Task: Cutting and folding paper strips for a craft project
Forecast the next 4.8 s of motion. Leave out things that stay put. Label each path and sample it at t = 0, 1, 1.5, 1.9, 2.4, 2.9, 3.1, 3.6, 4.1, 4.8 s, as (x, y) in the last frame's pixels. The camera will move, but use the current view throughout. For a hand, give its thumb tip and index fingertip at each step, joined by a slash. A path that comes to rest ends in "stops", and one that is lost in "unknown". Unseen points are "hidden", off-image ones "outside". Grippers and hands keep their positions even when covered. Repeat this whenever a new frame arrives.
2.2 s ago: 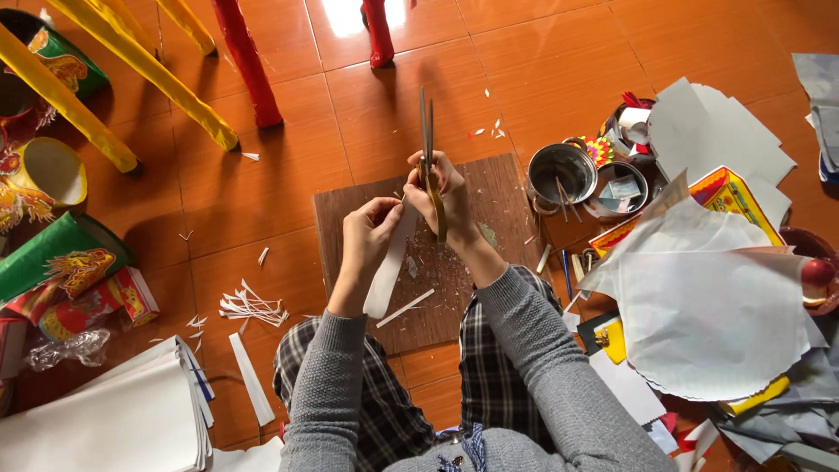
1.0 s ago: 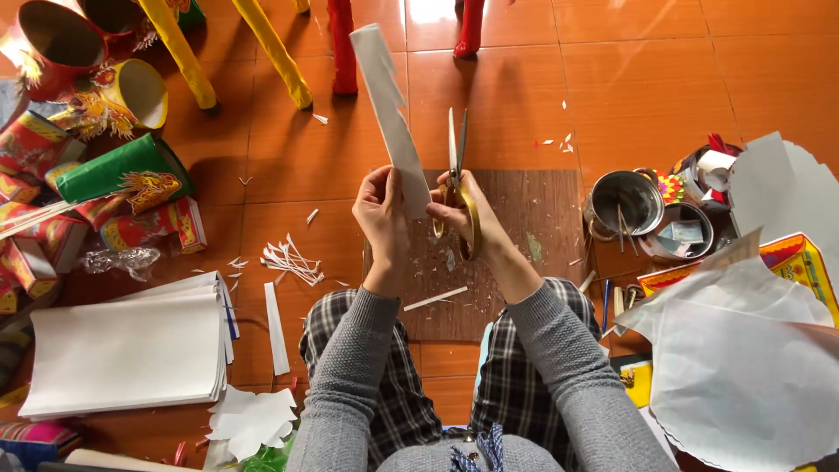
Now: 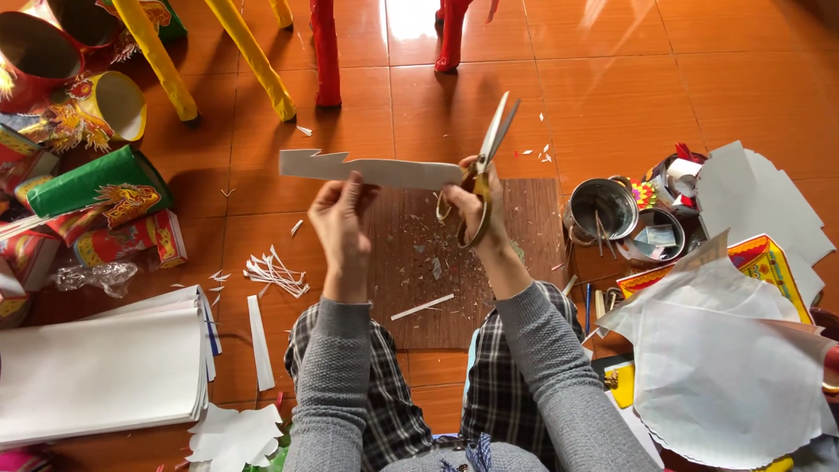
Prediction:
gold-handled scissors: (481, 170) (496, 170) (469, 173) (420, 215) (412, 212) (419, 213) (423, 214) (423, 211) (417, 221) (405, 230)
notched folded white paper strip: (371, 170) (394, 172) (358, 188) (317, 188) (320, 194) (323, 192) (326, 190) (327, 180) (319, 135) (339, 125)
left hand: (358, 172)/(357, 186) (316, 169)/(318, 174) (433, 191)/(428, 192) (387, 169)/(382, 174) (392, 173)/(386, 176) (403, 176)/(394, 176) (405, 179)/(394, 177) (413, 184)/(401, 178) (391, 174)/(389, 175) (390, 189)/(381, 204)
right hand: (442, 189)/(459, 168) (461, 189)/(476, 168) (436, 199)/(446, 174) (406, 221)/(401, 202) (393, 220)/(398, 211) (401, 227)/(400, 222) (406, 227)/(405, 220) (405, 226)/(404, 211) (401, 240)/(395, 223) (388, 241)/(391, 236)

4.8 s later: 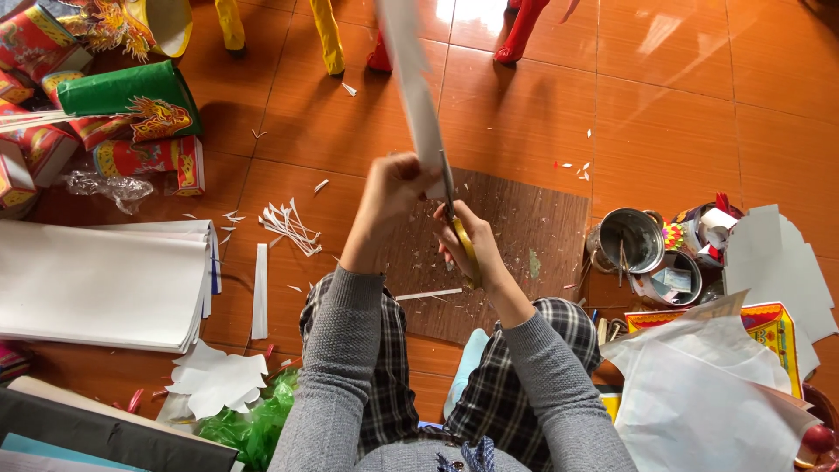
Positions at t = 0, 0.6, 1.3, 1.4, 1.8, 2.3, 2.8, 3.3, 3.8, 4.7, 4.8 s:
gold-handled scissors: (451, 216) (448, 215) (462, 218) (458, 218) (459, 217) (462, 216) (468, 213) (482, 205) (464, 222) (476, 213) (475, 215)
notched folded white paper strip: (414, 92) (406, 104) (445, 125) (440, 130) (448, 148) (458, 171) (466, 183) (482, 168) (378, 131) (400, 161) (401, 164)
left hand: (449, 171)/(435, 184) (434, 153)/(423, 164) (459, 166)/(452, 177) (446, 153)/(438, 162) (454, 161)/(448, 168) (464, 167)/(456, 179) (476, 179)/(465, 188) (483, 231)/(473, 227) (446, 155)/(434, 154) (471, 166)/(455, 164) (482, 172)/(464, 166)
right hand: (432, 224)/(435, 219) (433, 232)/(453, 210) (450, 225)/(447, 223) (447, 228)/(445, 226) (453, 238)/(444, 223) (450, 224)/(448, 219) (450, 219)/(451, 215) (461, 213)/(469, 197) (447, 232)/(441, 221) (451, 223)/(453, 205) (454, 219)/(454, 207)

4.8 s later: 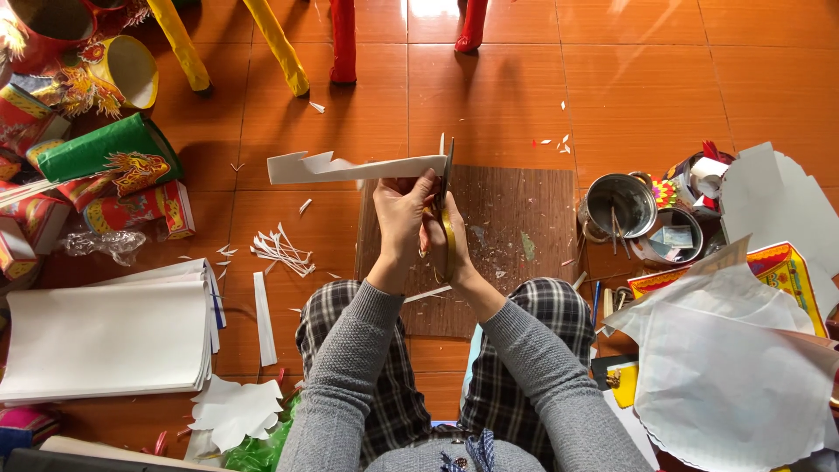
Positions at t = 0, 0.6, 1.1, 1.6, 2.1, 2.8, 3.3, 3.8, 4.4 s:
gold-handled scissors: (443, 207) (442, 206) (428, 223) (433, 219) (428, 218) (448, 217) (448, 217) (422, 236) (420, 237)
notched folded white paper strip: (357, 170) (350, 155) (375, 107) (404, 106) (392, 111) (431, 131) (436, 147) (388, 177) (402, 194)
left hand: (437, 164)/(419, 161) (436, 170)/(416, 162) (398, 159)/(396, 165) (411, 169)/(412, 174) (411, 155)/(402, 163) (442, 176)/(433, 181) (444, 173)/(438, 179) (370, 124)/(372, 138) (390, 136)/(392, 151)
right hand: (422, 214)/(421, 203) (419, 218)/(423, 204) (413, 234)/(410, 232) (417, 220)/(417, 228) (415, 234)/(432, 192) (431, 221)/(430, 224) (427, 218)/(430, 224) (406, 250)/(409, 241) (403, 246)/(404, 244)

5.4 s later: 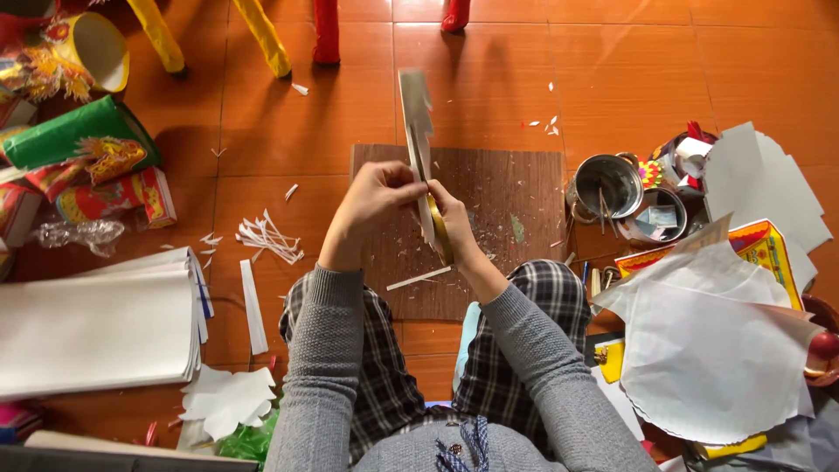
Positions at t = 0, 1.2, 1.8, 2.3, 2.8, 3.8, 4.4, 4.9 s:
gold-handled scissors: (429, 197) (304, 202) (501, 125) (470, 145) (418, 173) (408, 177) (279, 214) (253, 217)
notched folded white paper strip: (418, 151) (171, 147) (454, 152) (431, 143) (429, 133) (411, 145) (270, 186) (253, 189)
left hand: (433, 190)/(426, 188) (238, 185)/(238, 191) (441, 206)/(440, 203) (396, 137)/(400, 124) (387, 124)/(385, 121) (380, 139)/(378, 142) (225, 186)/(226, 190) (216, 191)/(214, 194)
right hand: (414, 205)/(410, 198) (286, 209)/(286, 209) (455, 141)/(476, 120) (455, 155)/(472, 131) (402, 185)/(403, 176) (394, 189)/(391, 184) (280, 229)/(273, 224) (249, 238)/(239, 226)

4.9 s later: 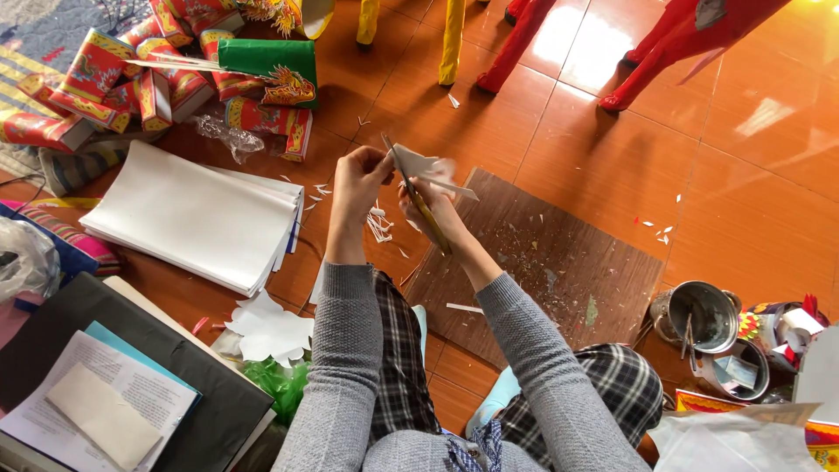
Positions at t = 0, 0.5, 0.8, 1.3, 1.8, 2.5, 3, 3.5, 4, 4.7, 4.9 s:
gold-handled scissors: (412, 193) (422, 260) (551, 229) (603, 220) (656, 224) (683, 232) (675, 236) (656, 241) (653, 239) (655, 223) (642, 217)
notched folded white paper strip: (425, 170) (361, 135) (447, 165) (557, 222) (594, 237) (610, 233) (610, 236) (608, 245) (610, 248) (564, 268) (569, 263)
left hand: (397, 158)/(393, 159) (346, 136)/(351, 136) (426, 145)/(428, 143) (562, 168)/(563, 166) (610, 214)/(629, 193) (612, 247)/(628, 208) (613, 248)/(632, 211) (622, 248)/(636, 218) (642, 246)/(651, 231) (609, 235)/(597, 241) (588, 254)/(589, 251)
right hand: (401, 208)/(396, 194) (420, 270)/(428, 263) (530, 217)/(539, 221) (580, 225)/(583, 214) (616, 225)/(640, 210) (638, 225)/(665, 215) (637, 226)/(658, 219) (626, 228)/(646, 220) (624, 227)/(645, 219) (616, 227)/(636, 208) (604, 222)/(629, 205)

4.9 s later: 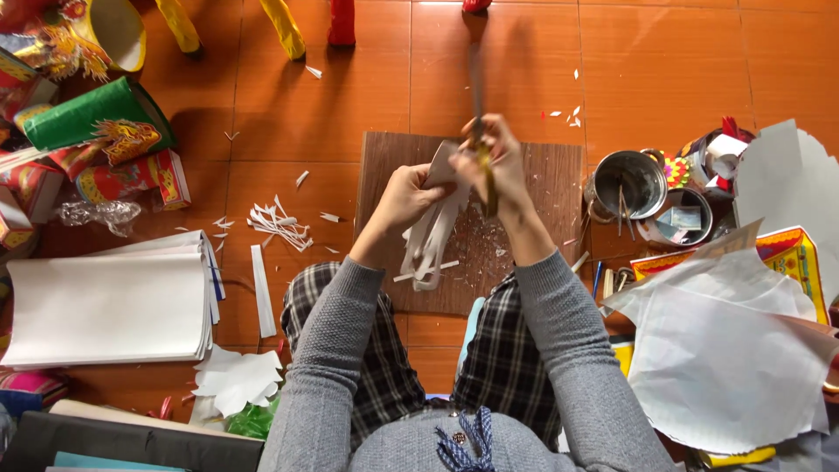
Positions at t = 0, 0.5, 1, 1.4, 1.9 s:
gold-handled scissors: (480, 138) (574, 105) (566, 103) (514, 121) (471, 167)
notched folded white paper strip: (435, 212) (478, 165) (465, 158) (441, 182) (302, 271)
left hand: (453, 194)/(452, 191) (434, 204)/(440, 197) (390, 202)/(379, 142) (432, 206)/(433, 171) (302, 293)/(307, 292)
right hand: (447, 158)/(463, 131) (544, 103)/(552, 103) (524, 115)/(546, 100) (484, 163)/(491, 119) (448, 180)/(463, 168)

